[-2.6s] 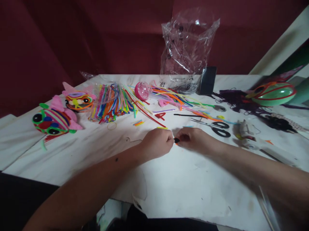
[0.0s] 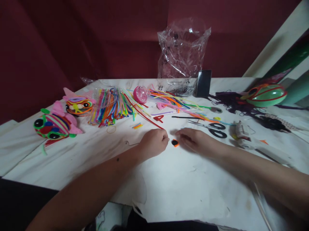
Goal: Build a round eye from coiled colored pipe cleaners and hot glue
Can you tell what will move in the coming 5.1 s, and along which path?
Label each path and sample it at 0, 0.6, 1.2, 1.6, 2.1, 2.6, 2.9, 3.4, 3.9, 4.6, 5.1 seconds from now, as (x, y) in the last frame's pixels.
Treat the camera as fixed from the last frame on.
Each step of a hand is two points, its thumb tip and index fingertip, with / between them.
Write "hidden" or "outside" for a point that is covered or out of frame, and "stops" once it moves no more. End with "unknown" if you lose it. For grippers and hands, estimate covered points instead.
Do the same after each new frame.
white hot glue gun: (245, 137) (248, 134) (248, 127) (249, 124) stops
white paper sheet: (178, 178) (178, 178) (178, 178) (178, 178) (178, 178) (178, 178) (178, 178) (178, 178) (178, 178) (178, 178) (177, 171)
left hand: (166, 138)/(167, 143) (167, 126)/(168, 130) (160, 126)/(162, 129) (160, 129)/(162, 133) (160, 139)/(162, 143) (161, 139)/(162, 144) (162, 139)/(162, 143) (164, 140)/(162, 143) (164, 140)/(162, 143) (162, 139)/(164, 139) (163, 133)/(165, 133)
right hand: (183, 137)/(176, 137) (260, 142)/(260, 139) unknown

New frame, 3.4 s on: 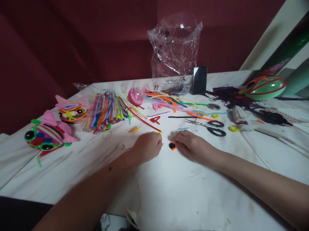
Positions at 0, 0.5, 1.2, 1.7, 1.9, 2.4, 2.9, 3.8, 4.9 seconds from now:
left hand: (160, 143)/(159, 146) (161, 143)/(159, 147) (159, 142)/(161, 142) (159, 137)/(162, 136) (162, 135)/(162, 138) (164, 137)/(163, 140) (163, 136)/(164, 139) (163, 145)/(161, 147) (168, 146)/(166, 149)
right hand: (177, 143)/(169, 142) (180, 152)/(177, 156) (182, 137)/(180, 134) (182, 137)/(180, 137) (179, 142)/(175, 140) (181, 144)/(173, 143) (184, 138)/(177, 136) (175, 146)/(176, 144) (183, 133)/(180, 134)

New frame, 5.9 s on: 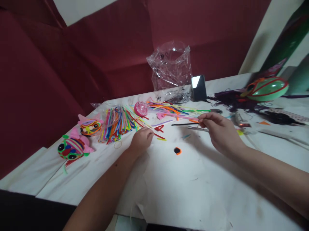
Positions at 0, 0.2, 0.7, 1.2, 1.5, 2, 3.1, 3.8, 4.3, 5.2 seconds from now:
short yellow pipe cleaner: (161, 139) (161, 139) (161, 139) (161, 139) (163, 140) (163, 138) (185, 133) (181, 137) (181, 139) (179, 143)
left hand: (152, 135)/(154, 137) (150, 134)/(152, 137) (140, 124)/(141, 123) (150, 131)/(152, 131) (159, 139)/(162, 141) (158, 138)/(159, 141) (185, 139)/(178, 141) (180, 144)/(179, 150) (177, 145)/(177, 147) (181, 143)/(175, 148)

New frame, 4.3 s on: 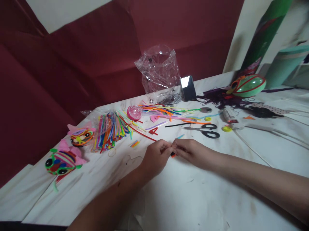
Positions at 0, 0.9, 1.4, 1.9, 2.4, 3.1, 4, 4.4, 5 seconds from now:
short yellow pipe cleaner: (173, 142) (172, 147) (171, 145) (171, 143) (171, 144) (175, 154) (175, 155) (175, 152) (176, 156)
left hand: (171, 148)/(171, 151) (174, 147)/(169, 152) (172, 144)/(169, 151) (170, 143)/(167, 152) (172, 143)/(165, 151) (166, 140)/(165, 147) (168, 149)/(167, 153) stops
right hand: (174, 149)/(175, 154) (176, 147)/(170, 150) (173, 147)/(174, 155) (172, 144)/(174, 154) (172, 144)/(172, 147) (180, 149)/(185, 154) (179, 152)/(175, 155) (181, 151)/(182, 156) (180, 152)/(175, 156)

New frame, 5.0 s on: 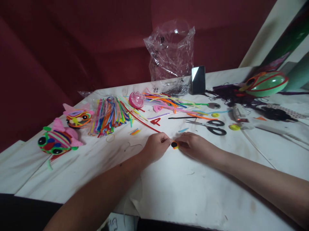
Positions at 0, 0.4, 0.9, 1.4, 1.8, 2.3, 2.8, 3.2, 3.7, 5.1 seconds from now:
short yellow pipe cleaner: (177, 148) (177, 146) (178, 145) (177, 147) (178, 145) (177, 147) (182, 152) (179, 141) (178, 141) (182, 143)
left hand: (172, 140)/(168, 145) (173, 147)/(178, 150) (174, 150)/(178, 154) (173, 150)/(176, 154) (169, 146)/(172, 148) (168, 145)/(171, 149) (168, 145)/(172, 148) (170, 139)/(173, 142) (170, 139)/(172, 144) (176, 142)/(179, 146)
right hand: (182, 145)/(175, 148) (182, 144)/(176, 146) (181, 143)/(177, 148) (183, 145)/(176, 148) (184, 142)/(178, 143) (183, 145)/(179, 148) (186, 147)/(181, 151) (229, 96)/(227, 104) (294, 83)/(293, 87) unknown

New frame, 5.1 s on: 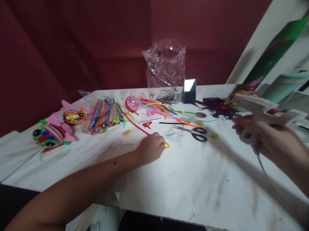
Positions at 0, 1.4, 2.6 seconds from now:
short yellow pipe cleaner: (167, 146) (159, 141) (159, 141)
left hand: (162, 145)/(164, 148) (155, 144)/(155, 147) (155, 144)/(155, 147)

